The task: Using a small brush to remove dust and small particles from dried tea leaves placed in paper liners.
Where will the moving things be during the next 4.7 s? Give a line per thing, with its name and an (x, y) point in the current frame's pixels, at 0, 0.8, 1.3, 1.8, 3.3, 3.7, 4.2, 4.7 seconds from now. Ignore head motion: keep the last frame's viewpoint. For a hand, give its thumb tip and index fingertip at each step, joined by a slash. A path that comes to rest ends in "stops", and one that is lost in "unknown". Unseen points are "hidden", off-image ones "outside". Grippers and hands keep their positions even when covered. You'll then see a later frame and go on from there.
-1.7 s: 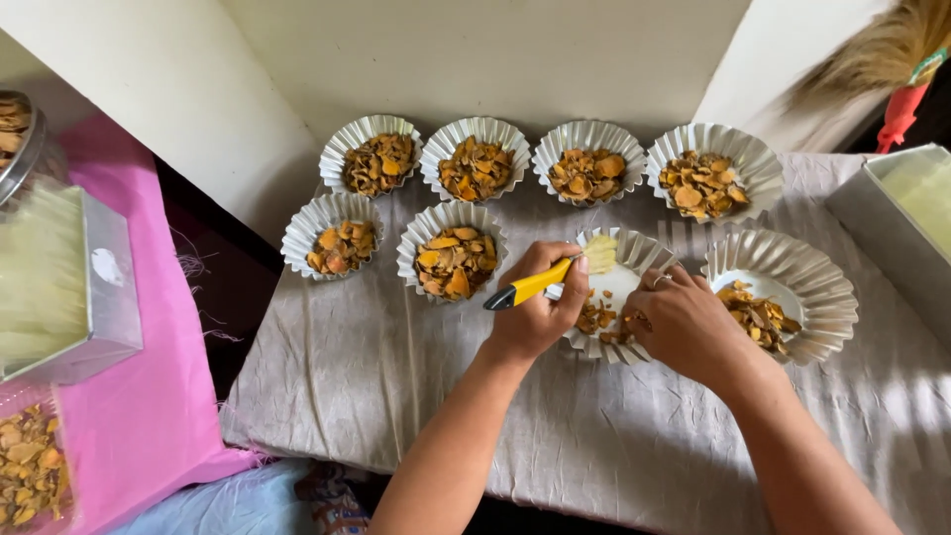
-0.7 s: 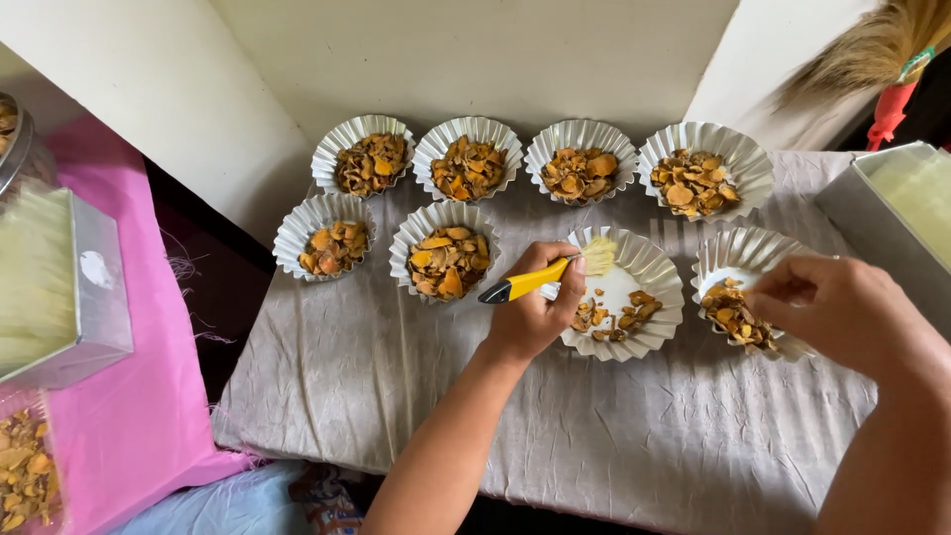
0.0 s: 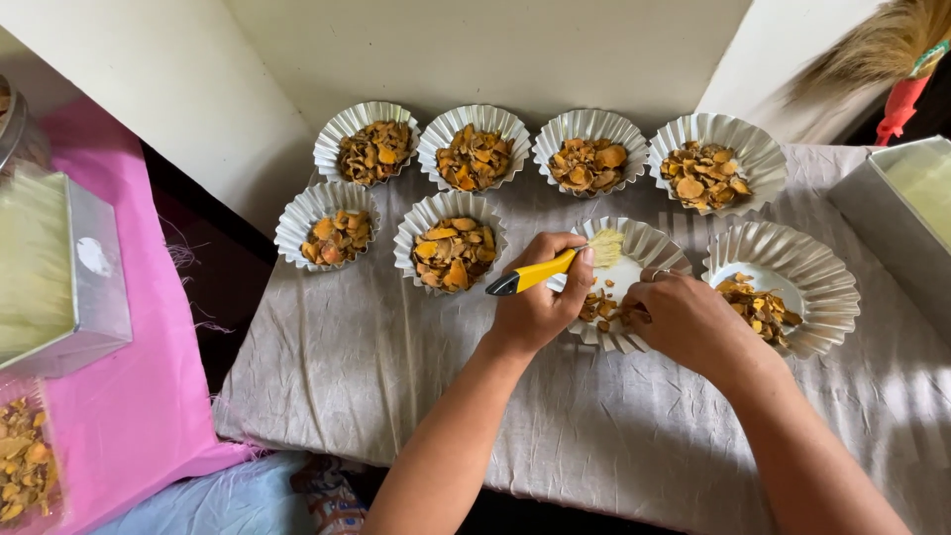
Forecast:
left hand: (593, 257)/(581, 242) (580, 255)/(578, 249) (598, 261)/(595, 250) (577, 253)/(573, 238) (595, 272)/(592, 261) (580, 254)/(576, 247) stops
right hand: (633, 325)/(634, 317) (656, 262)/(652, 253) (641, 281)/(647, 266) (751, 288)/(754, 269) (671, 257)/(664, 247) (763, 286)/(758, 266) (661, 289)/(665, 273) (635, 295)/(635, 283)

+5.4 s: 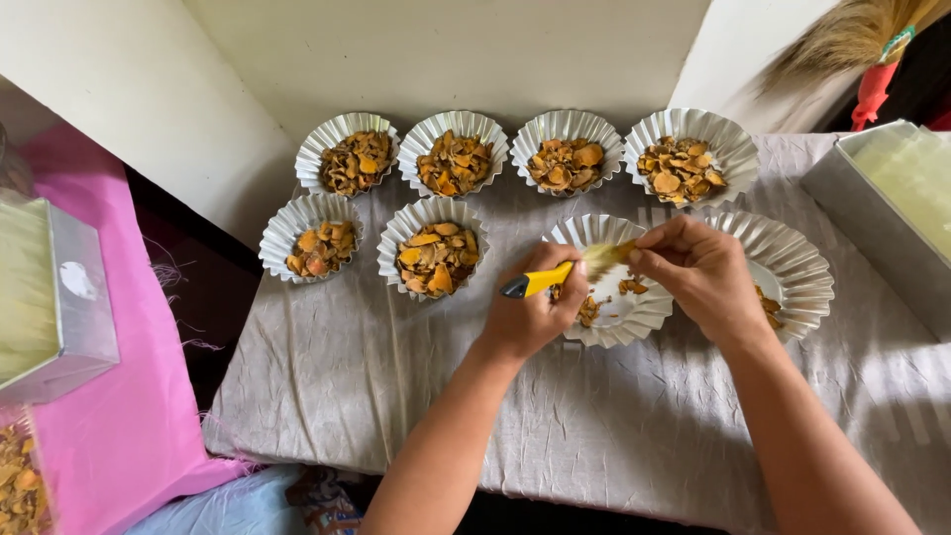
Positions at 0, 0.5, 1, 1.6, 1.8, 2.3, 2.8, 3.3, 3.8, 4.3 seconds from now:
yellow-handled brush: (560, 273) (535, 260) (534, 258) (531, 258) (543, 274) (547, 272) (525, 268) stops
pinch of dried tea leaves: hidden hidden hidden hidden hidden hidden hidden hidden (611, 287) (621, 255)
left hand: (585, 264)/(580, 257) (559, 252)/(556, 243) (564, 250)/(555, 237) (566, 251)/(558, 240) (578, 265)/(573, 254) (578, 267)/(577, 257) (557, 255)/(551, 240) (555, 251)/(547, 237) (561, 250)/(550, 237) (570, 261)/(566, 251)
right hand: (633, 258)/(639, 242) (756, 290)/(764, 286) (597, 300)/(584, 283) (614, 287)/(608, 276) (623, 268)/(616, 259) (641, 262)/(628, 252) (766, 282)/(751, 277) (612, 281)/(600, 252) (611, 290)/(615, 288) (634, 252)/(625, 250)

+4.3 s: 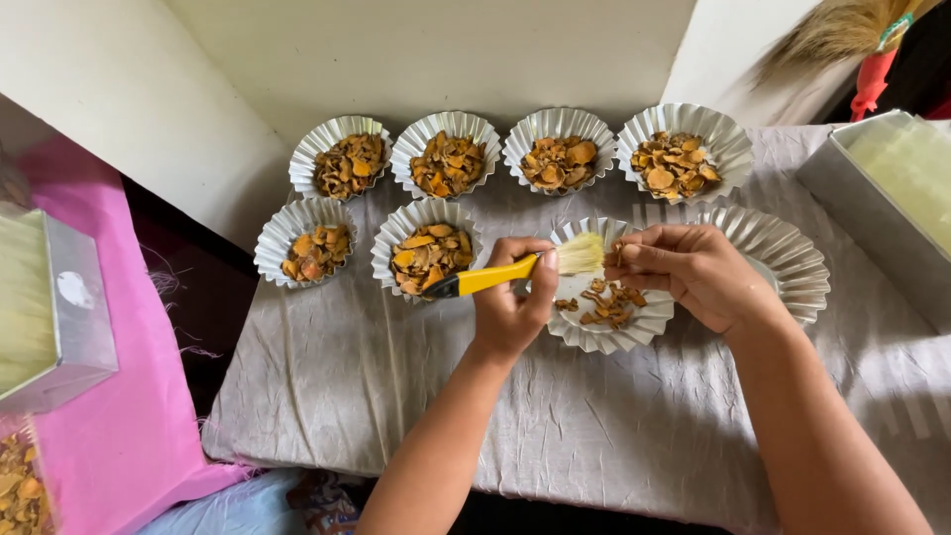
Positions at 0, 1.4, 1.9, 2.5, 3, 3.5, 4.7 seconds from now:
yellow-handled brush: (514, 272) (524, 267) (527, 275) (535, 267) (587, 284) (568, 275) (522, 272)
pinch of dried tea leaves: hidden (595, 276) (609, 260) hidden hidden hidden hidden
left hand: (562, 263)/(559, 253) (560, 257)/(552, 242) (572, 268)/(567, 256) (564, 263)/(561, 252) (617, 294)/(610, 281) (592, 289)/(588, 287) (569, 262)/(565, 247)
right hand: (626, 252)/(618, 250) (600, 286)/(598, 281) (620, 263)/(612, 253) (737, 281)/(740, 274) (751, 255)/(721, 249) (732, 241)/(726, 219) (623, 255)/(615, 250)

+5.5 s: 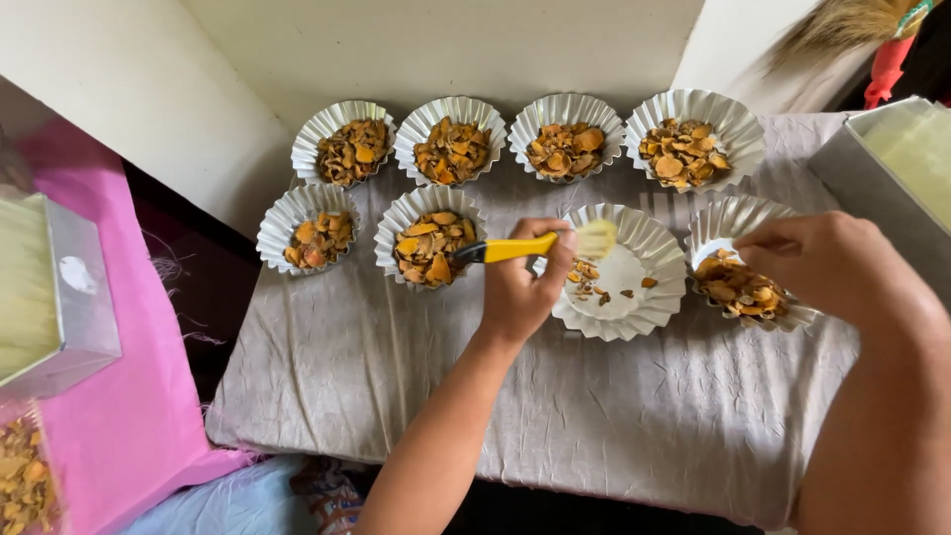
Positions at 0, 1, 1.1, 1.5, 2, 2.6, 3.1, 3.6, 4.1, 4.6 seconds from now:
yellow-handled brush: (533, 247) (526, 225) (527, 226) (530, 229) (516, 227) (509, 226) (544, 248) (597, 279) (524, 230) (526, 227)
left hand: (573, 243)/(573, 235) (552, 219)/(547, 212) (552, 215)/(547, 211) (555, 221)/(557, 221) (541, 213)/(544, 217) (540, 213)/(543, 211) (581, 243)/(580, 233) (624, 285)/(614, 288) (560, 228)/(562, 228) (551, 217)/(554, 216)
right hand: (746, 252)/(739, 248) (603, 286)/(603, 254) (607, 279)/(606, 249) (602, 295)/(609, 263) (587, 291)/(588, 282) (616, 276)/(612, 266) (642, 251)/(639, 239) (775, 253)/(754, 249) (667, 260)/(659, 242) (575, 294)/(566, 278)

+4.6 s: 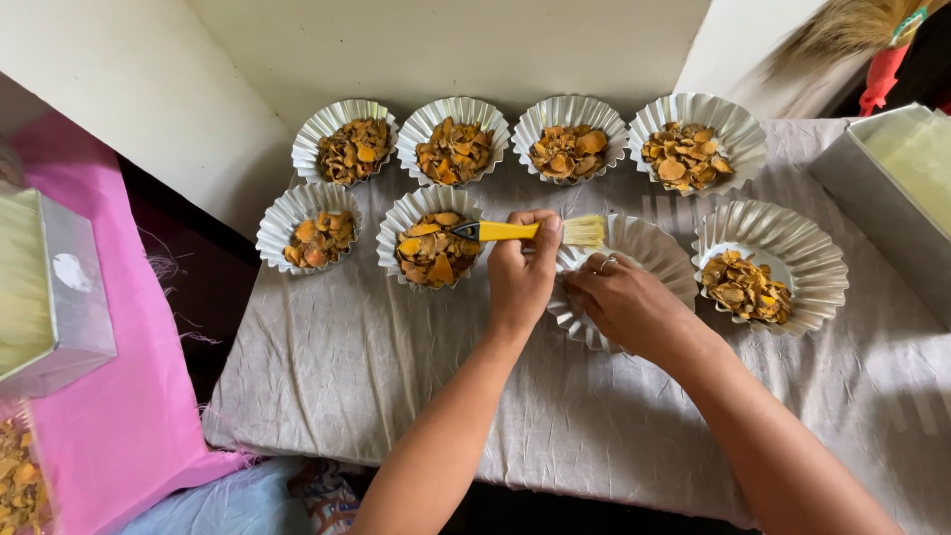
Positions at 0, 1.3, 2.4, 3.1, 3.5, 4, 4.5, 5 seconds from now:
pinch of dried tea leaves: hidden hidden hidden hidden hidden hidden (625, 257) (648, 236)
left hand: (553, 220)/(556, 220) (564, 228)/(561, 218) (561, 233)/(565, 228) (555, 222)/(560, 221) (542, 213)/(546, 213) (535, 210)/(539, 210) (552, 222)/(558, 217) (558, 229)/(563, 224)
right hand: (575, 298)/(567, 282) (594, 301)/(599, 293) (678, 237)/(668, 230) (638, 297)/(627, 283) (602, 293)/(593, 280) (592, 301)/(594, 299) (633, 250)/(624, 239) (667, 237)/(657, 228)

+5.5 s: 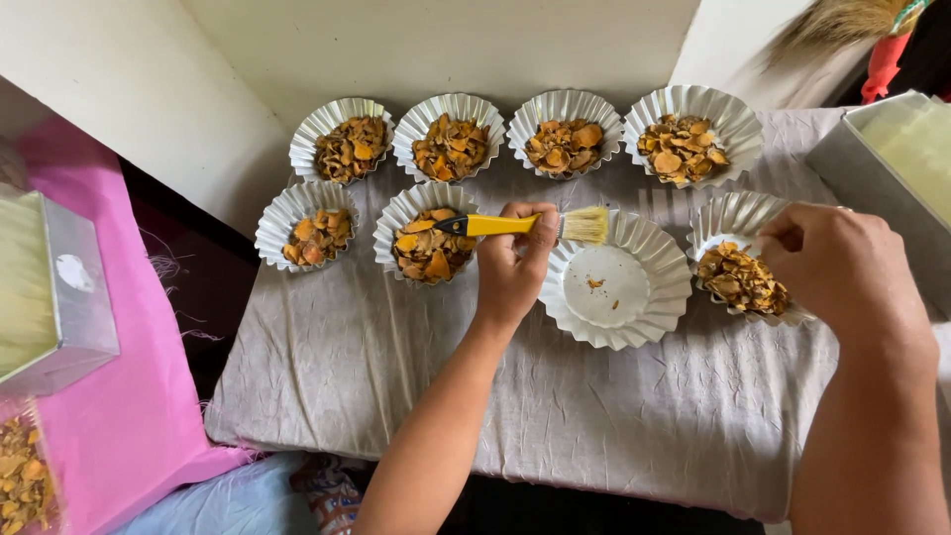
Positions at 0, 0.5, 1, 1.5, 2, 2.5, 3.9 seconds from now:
fluted silver liner cup: (615, 278) (615, 278) (615, 278) (615, 278) (615, 278) (615, 278) (914, 482)
left hand: (552, 219)/(557, 220) (545, 214)/(551, 211) (545, 210)/(549, 209) (540, 210)/(544, 208) (564, 230)/(569, 220) (542, 217)/(548, 211) (535, 219)/(536, 208)
right hand: (772, 249)/(762, 250) (638, 301)/(624, 287) (595, 277)/(606, 281) (596, 280)/(606, 282) (660, 226)/(647, 229) (722, 254)/(713, 234) outside

